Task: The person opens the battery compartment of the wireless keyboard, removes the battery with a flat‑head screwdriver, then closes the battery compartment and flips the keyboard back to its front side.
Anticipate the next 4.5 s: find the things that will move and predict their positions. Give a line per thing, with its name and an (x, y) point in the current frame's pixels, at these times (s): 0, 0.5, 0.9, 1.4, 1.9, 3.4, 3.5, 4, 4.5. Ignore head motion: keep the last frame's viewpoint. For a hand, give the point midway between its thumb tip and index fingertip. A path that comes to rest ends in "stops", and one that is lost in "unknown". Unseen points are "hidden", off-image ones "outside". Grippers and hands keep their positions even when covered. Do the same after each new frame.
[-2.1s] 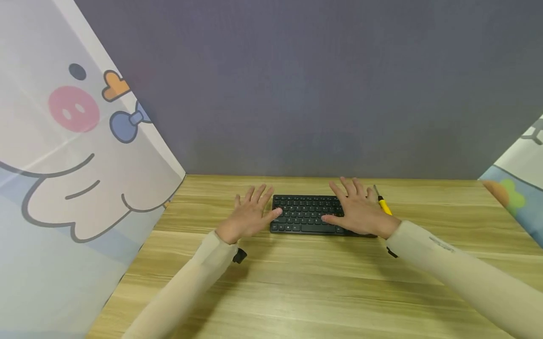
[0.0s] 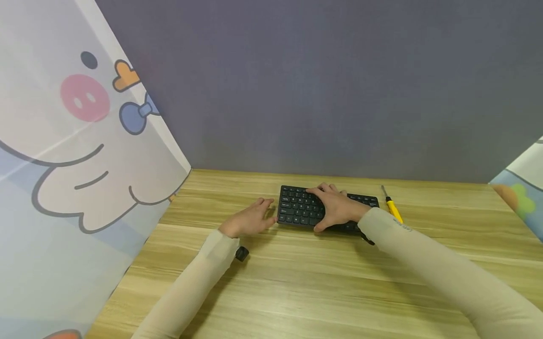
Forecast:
black wireless keyboard: (328, 210) (330, 204) (327, 195) (324, 189) (322, 182) (327, 180) (327, 180) (328, 180) (333, 181)
left hand: (276, 210) (273, 205) (273, 207) (276, 210) (278, 212) (315, 208) (317, 208) (320, 207) (323, 207)
right hand: (310, 212) (316, 199) (317, 189) (320, 182) (322, 173) (333, 172) (333, 172) (337, 166) (342, 164)

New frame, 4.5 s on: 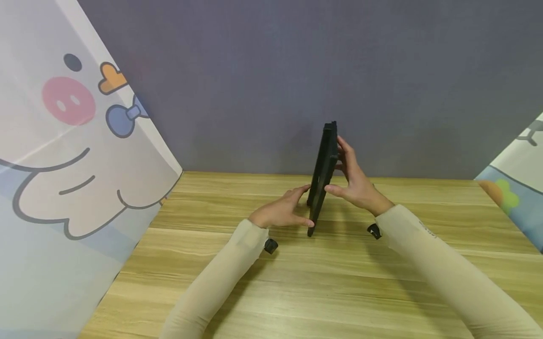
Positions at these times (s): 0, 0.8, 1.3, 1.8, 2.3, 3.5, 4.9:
black wireless keyboard: (322, 178) (327, 180) (332, 180) (335, 181) (333, 183) (324, 192) (317, 203)
right hand: (331, 161) (343, 155) (350, 153) (355, 152) (358, 158) (363, 180) (356, 200)

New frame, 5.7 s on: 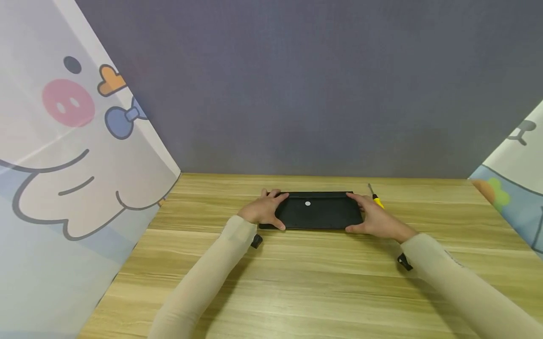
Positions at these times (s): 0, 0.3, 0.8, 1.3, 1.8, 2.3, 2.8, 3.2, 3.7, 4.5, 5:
right hand: (348, 213) (347, 215) (340, 219) (340, 221) (341, 220) (343, 205) (337, 198) stops

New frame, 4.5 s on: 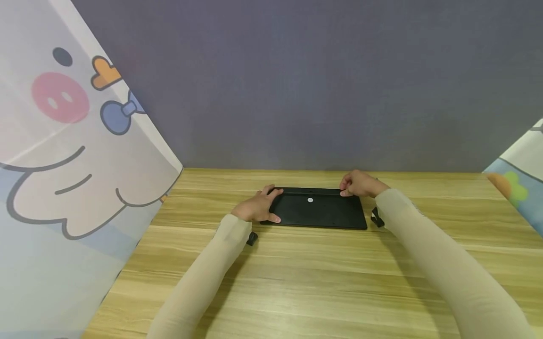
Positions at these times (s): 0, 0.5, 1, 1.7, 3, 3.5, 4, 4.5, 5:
small black battery cover: (342, 192) (341, 192) (342, 191) (342, 190) (341, 188) (341, 188) (341, 188) (339, 181) (337, 181)
right hand: (344, 194) (344, 195) (344, 193) (345, 194) (346, 193) (345, 192) (346, 191) (344, 183) (342, 183)

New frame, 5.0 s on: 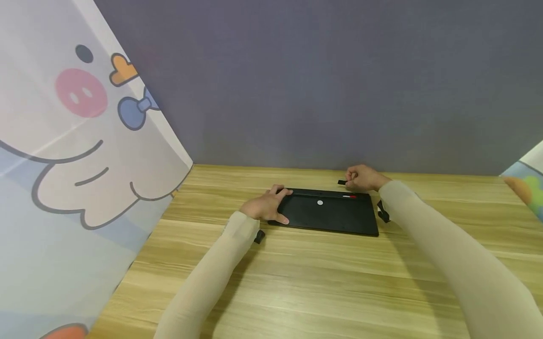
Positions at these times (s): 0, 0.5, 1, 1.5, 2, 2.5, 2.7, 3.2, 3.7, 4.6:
yellow-handled screwdriver: hidden hidden hidden (397, 201) (397, 201) (398, 200) (398, 200) (398, 201) (397, 193) (386, 175)
right hand: (351, 185) (351, 186) (352, 185) (365, 181) (394, 194) (399, 204) (399, 204) (400, 205) (405, 198) (401, 181)

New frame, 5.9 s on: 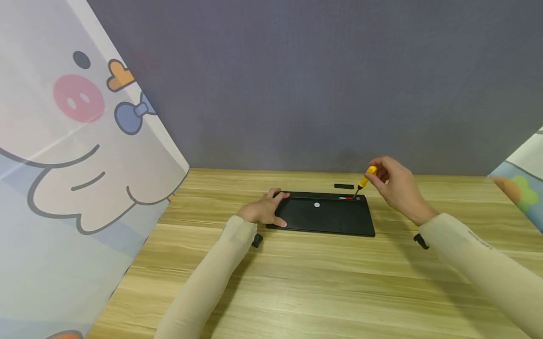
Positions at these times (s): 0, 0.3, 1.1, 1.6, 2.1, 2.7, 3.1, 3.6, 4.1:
yellow-handled screwdriver: (364, 182) (363, 181) (360, 181) (362, 181) (364, 180) (367, 179) (371, 180) (375, 182) (377, 185)
right hand: (372, 172) (370, 173) (366, 174) (365, 172) (369, 166) (375, 170) (382, 171) (390, 174) (393, 178)

